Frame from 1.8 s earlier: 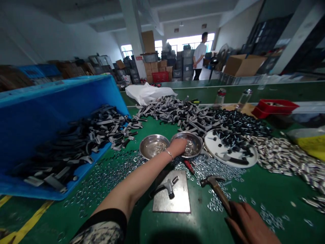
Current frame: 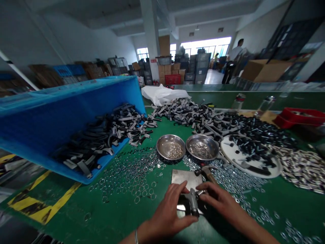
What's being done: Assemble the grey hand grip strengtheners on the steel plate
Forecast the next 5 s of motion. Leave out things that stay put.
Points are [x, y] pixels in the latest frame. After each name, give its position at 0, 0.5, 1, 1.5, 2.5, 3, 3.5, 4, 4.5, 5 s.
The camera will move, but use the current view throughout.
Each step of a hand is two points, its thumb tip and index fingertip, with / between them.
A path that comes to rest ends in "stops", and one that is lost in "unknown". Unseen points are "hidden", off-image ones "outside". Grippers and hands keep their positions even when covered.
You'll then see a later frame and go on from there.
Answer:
wooden-handled claw hammer: [211, 179] [211, 179] [211, 179] [211, 179] [211, 179] [211, 179] [211, 179] [211, 179] [211, 179] [226, 206]
grey and black gripper handle with spring: [191, 201] [200, 203] [208, 204] [199, 225] outside [184, 198] stops
grey and black hooked gripper handle: hidden hidden [189, 119] [172, 210] [194, 235] [184, 183] [179, 185] [183, 183] [188, 180] [189, 179]
left hand: [195, 225]/[188, 185] [189, 131]/[194, 132] [189, 125]/[191, 125] [177, 191]/[178, 196] outside/[198, 227] [193, 180]/[187, 178] [199, 150]/[199, 151] [190, 166]/[191, 165] [185, 182]/[183, 183] [189, 190]/[187, 188]

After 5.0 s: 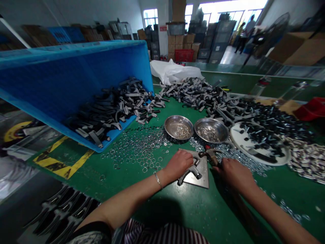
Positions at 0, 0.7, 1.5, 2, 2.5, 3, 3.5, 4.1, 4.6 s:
wooden-handled claw hammer: [229, 183] [216, 179] [250, 184] stops
red-handled screwdriver: [208, 148] [208, 148] [211, 152] [207, 154] [203, 160] [209, 153] [207, 156] [217, 145] hidden
grey and black hooked gripper handle: [193, 159] [194, 165] [196, 174] [197, 176] [196, 178] [197, 177] [197, 176] stops
left hand: [195, 167]/[192, 165] [190, 172]/[187, 152] [189, 172]/[190, 162] [190, 172]/[187, 163] [190, 173]/[187, 164] [190, 172]/[186, 164] [190, 173]/[187, 164] [190, 171]/[186, 162] [182, 133]/[181, 132]
right hand: [214, 165]/[220, 166] [209, 173]/[210, 175] [212, 157]/[215, 158] [201, 155]/[202, 157] [193, 161]/[195, 161] [203, 154]/[204, 155] [200, 158]/[201, 159] [211, 153]/[211, 156] [187, 132]/[188, 134]

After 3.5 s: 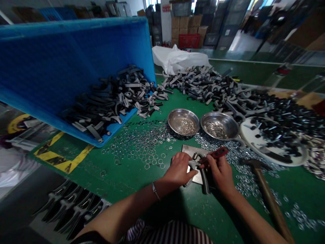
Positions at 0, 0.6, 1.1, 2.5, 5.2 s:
wooden-handled claw hammer: [268, 193] [268, 193] [268, 193] [268, 193] [232, 178]
red-handled screwdriver: [217, 155] [230, 143] hidden [224, 157] [224, 157]
left hand: [196, 172]/[192, 162] [197, 170]/[192, 160] [188, 128]/[186, 126] [197, 164]/[195, 163] [190, 144]/[192, 143]
right hand: [208, 157]/[209, 158] [222, 152]/[222, 155] [194, 127]/[195, 129] [220, 166]/[218, 165] [231, 180]/[224, 188]

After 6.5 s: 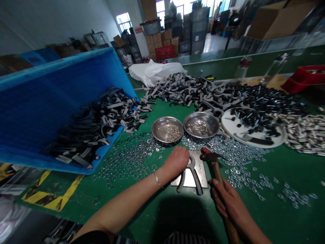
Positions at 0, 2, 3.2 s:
wooden-handled claw hammer: [219, 186] hidden [255, 209]
grey and black gripper handle with spring: [182, 177] [117, 187] [117, 187]
grey and black hooked gripper handle: [195, 176] [127, 179] [127, 179]
left hand: [187, 155]/[185, 157] [156, 159]/[159, 159] [183, 184]/[184, 180]

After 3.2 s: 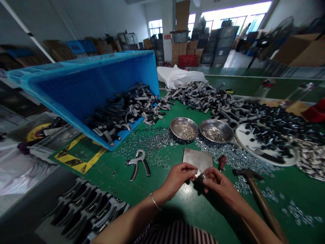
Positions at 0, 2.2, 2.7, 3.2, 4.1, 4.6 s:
grey and black gripper handle: hidden hidden hidden [205, 225] [191, 182] [175, 175]
steel coil spring: [202, 178] hidden hidden [204, 195] [190, 174] [172, 166]

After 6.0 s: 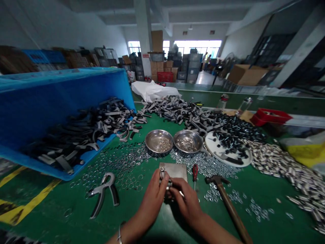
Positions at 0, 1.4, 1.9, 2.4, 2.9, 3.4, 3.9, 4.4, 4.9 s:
grey and black gripper handle: [166, 186] [168, 182] [166, 186] [168, 193] [166, 195] [167, 194] [173, 196] [174, 180] [175, 180]
steel coil spring: [162, 174] [162, 171] [160, 174] [164, 187] [162, 186] [164, 183] [169, 186] [174, 181] [178, 177]
black adjustment knob screw: [178, 192] [180, 183] [176, 188] [173, 194] [172, 196] [174, 196] [179, 196] [175, 185] [176, 185]
left hand: [169, 175]/[168, 175] [167, 172]/[170, 177] [165, 176]/[167, 180] [168, 189]/[169, 189] [166, 190]/[166, 192] [167, 186]/[170, 185] [172, 189]/[174, 189] [186, 168]/[186, 164] [187, 162]/[188, 162]
right hand: [174, 187]/[169, 180] [182, 190]/[179, 182] [179, 194]/[174, 187] [172, 184]/[172, 209] [170, 191]/[166, 215] [172, 196]/[174, 206] [174, 201]/[177, 210] [208, 196]/[203, 194] [228, 210]/[228, 202]

